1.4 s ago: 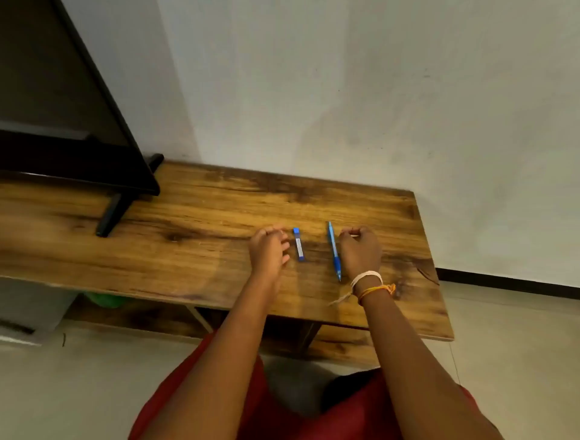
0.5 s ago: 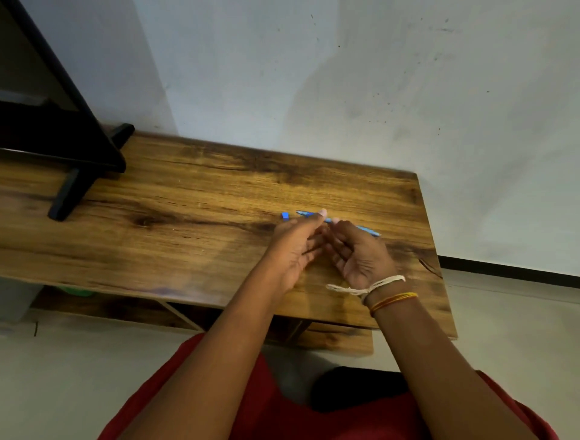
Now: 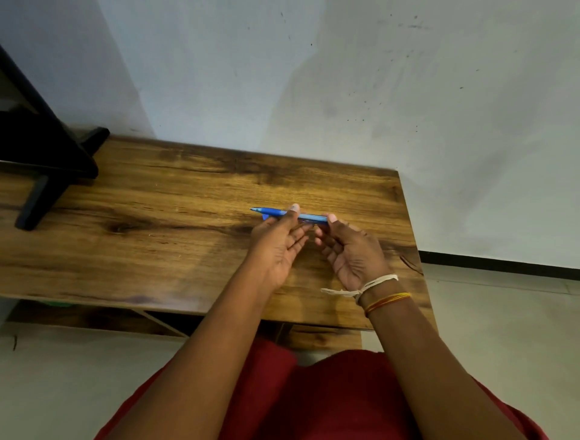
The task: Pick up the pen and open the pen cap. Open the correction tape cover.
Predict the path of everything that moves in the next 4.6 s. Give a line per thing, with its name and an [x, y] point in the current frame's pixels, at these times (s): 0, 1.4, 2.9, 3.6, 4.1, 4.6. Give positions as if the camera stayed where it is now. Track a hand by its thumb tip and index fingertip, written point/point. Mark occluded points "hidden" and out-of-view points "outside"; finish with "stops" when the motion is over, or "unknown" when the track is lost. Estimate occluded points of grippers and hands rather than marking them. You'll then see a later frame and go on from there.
blue mechanical pencil: [295, 216] [280, 214] [308, 218] [321, 222] [310, 221] [301, 220]
small translucent lead case with white label: [269, 234] [269, 234] [269, 234] [268, 233] [268, 232] [285, 221]
small blue lead case cap: [265, 217] [265, 217] [265, 217] [265, 217] [266, 217] [298, 207]
left hand: [301, 209]/[303, 209] [298, 212]/[299, 211] [322, 218]/[324, 224] [277, 215]/[281, 219] [281, 234]/[268, 240] [278, 230]/[273, 231]
right hand: [327, 216]/[320, 216] [320, 221]/[317, 214] [334, 226]/[334, 226] [321, 235]/[328, 232] [307, 229]/[322, 235] [290, 213]/[295, 217]

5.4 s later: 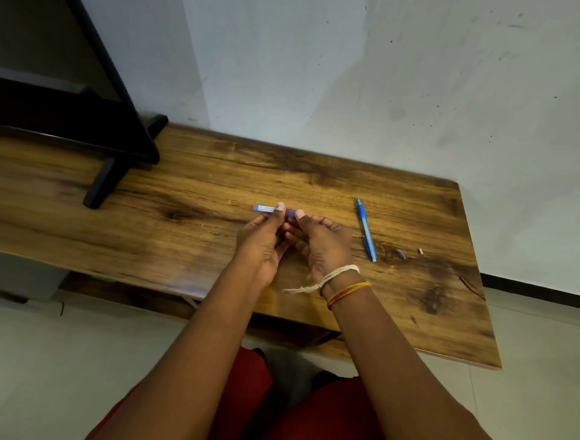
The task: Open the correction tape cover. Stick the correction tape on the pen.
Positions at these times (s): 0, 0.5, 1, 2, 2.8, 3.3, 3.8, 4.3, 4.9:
blue mechanical pencil: [366, 230] [366, 230] [366, 230] [366, 230] [366, 230] [366, 230] [366, 230] [373, 229] [367, 217]
small translucent lead case with white label: [274, 210] [253, 211] [252, 213] [298, 210] [303, 223] [303, 233] stops
left hand: [285, 205]/[292, 209] [267, 205]/[275, 208] [270, 209]/[273, 211] [307, 211]/[306, 211] [302, 213]/[299, 221] [294, 223]/[282, 234] [345, 225]/[341, 228] [325, 209]/[322, 210] [303, 200]/[304, 203]
right hand: [294, 214]/[290, 215] [295, 209]/[292, 215] [304, 194]/[305, 197] [314, 226]/[302, 224] [340, 240]/[336, 231] [343, 235]/[338, 226] [342, 235]/[337, 223] [381, 225]/[376, 223] [375, 211]/[374, 219]

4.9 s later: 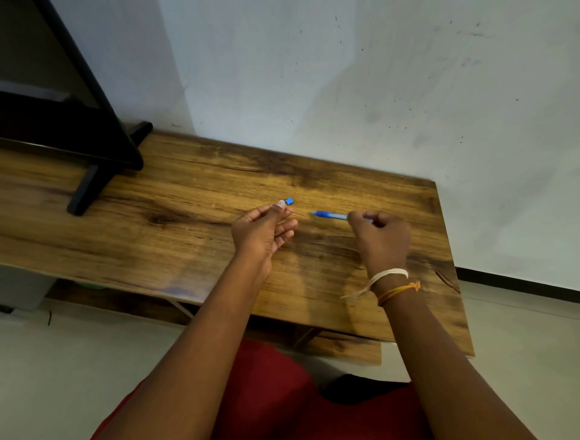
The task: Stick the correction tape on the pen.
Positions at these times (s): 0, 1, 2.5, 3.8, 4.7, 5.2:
blue mechanical pencil: [344, 217] [317, 202] [308, 207] [331, 220] [337, 230] [333, 207]
tiny white pencil eraser: [399, 248] [399, 248] [399, 248] hidden hidden [342, 196]
left hand: [284, 202]/[285, 204] [276, 181]/[280, 182] [289, 185]/[294, 177] [334, 198]/[333, 187] [344, 201]/[347, 190] [333, 205]/[337, 193]
right hand: [353, 211]/[352, 218] [314, 206]/[305, 193] [301, 213]/[299, 197] [381, 220]/[377, 213] [362, 206]/[364, 203] [346, 195]/[345, 186]

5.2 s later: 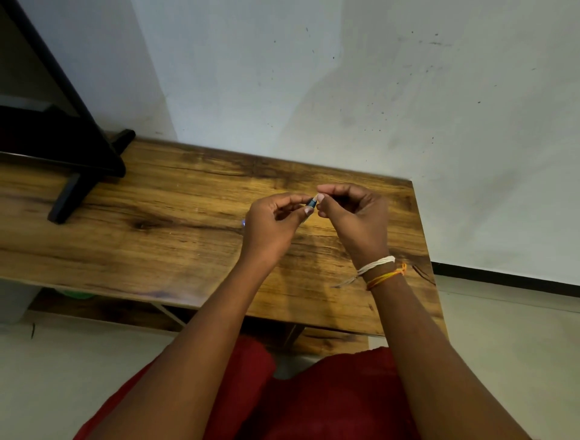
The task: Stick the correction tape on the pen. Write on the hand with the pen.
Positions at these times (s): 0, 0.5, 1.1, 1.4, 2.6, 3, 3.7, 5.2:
blue mechanical pencil: [309, 208] [307, 207] [310, 207] [314, 203] [320, 205] [320, 207] [321, 207] [337, 203]
translucent blue pencil end cap: [360, 249] [360, 249] [360, 249] [360, 249] hidden [329, 197] [327, 200] [367, 176]
left hand: [309, 206]/[312, 194] [306, 209]/[310, 195] [307, 206]/[309, 196] [311, 203]/[315, 192] [319, 204]/[322, 194] [320, 208]/[322, 195] [318, 206]/[319, 196] [285, 221]/[300, 220]
right hand: [321, 196]/[319, 187] [319, 196]/[318, 188] [317, 203]/[315, 193] [350, 205]/[351, 185] [333, 200]/[333, 192] [336, 199]/[329, 186] [330, 200]/[331, 191] [338, 197]/[368, 167]

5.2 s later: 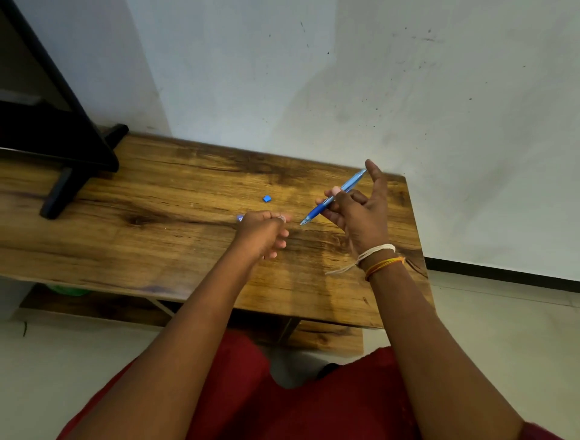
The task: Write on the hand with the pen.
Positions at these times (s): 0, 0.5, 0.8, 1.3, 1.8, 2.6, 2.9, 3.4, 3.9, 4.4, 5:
blue mechanical pencil: [333, 198] [332, 194] [328, 195] [326, 200] [326, 189] [335, 196] [349, 201] stops
translucent blue pencil end cap: [362, 171] [349, 161] [344, 160] [334, 163] [326, 174] [351, 161] [364, 170] [373, 172] stops
left hand: [281, 216]/[296, 215] [285, 221]/[298, 225] [292, 221]/[299, 225] [297, 222]/[304, 225] [298, 221]/[304, 224] [300, 221]/[306, 225] [299, 222]/[305, 224] [302, 222]/[308, 224] stops
right hand: [334, 192]/[363, 163] [335, 188]/[346, 150] [328, 190]/[342, 148] [323, 191]/[330, 173] [316, 189]/[324, 185] [333, 182]/[331, 183] [369, 163]/[346, 186] [375, 166]/[359, 196] stops

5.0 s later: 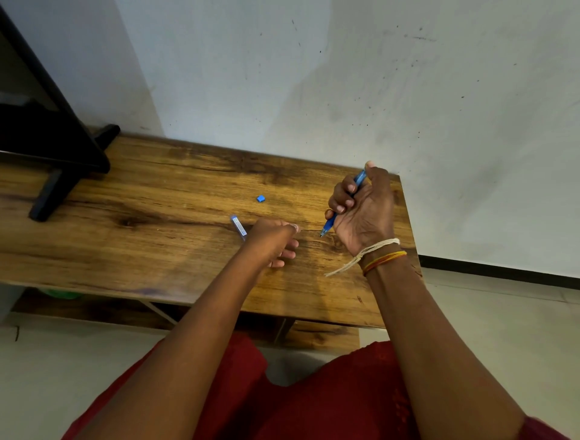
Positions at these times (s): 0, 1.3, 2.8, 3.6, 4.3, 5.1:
blue mechanical pencil: [344, 202] [345, 205] [353, 205] [354, 206] [354, 211] [331, 221]
translucent blue pencil end cap: [364, 172] [375, 177] [389, 181] [388, 180] [390, 192] [340, 191]
left hand: [296, 226]/[302, 228] [300, 226]/[316, 238] [291, 207]/[320, 236] [292, 209]/[318, 238] [289, 209]/[319, 238] [290, 223]/[302, 233]
right hand: [367, 164]/[353, 192] [379, 170]/[361, 196] [390, 174]/[372, 197] [392, 174]/[371, 199] [394, 187]/[374, 203] [324, 211]/[329, 213]

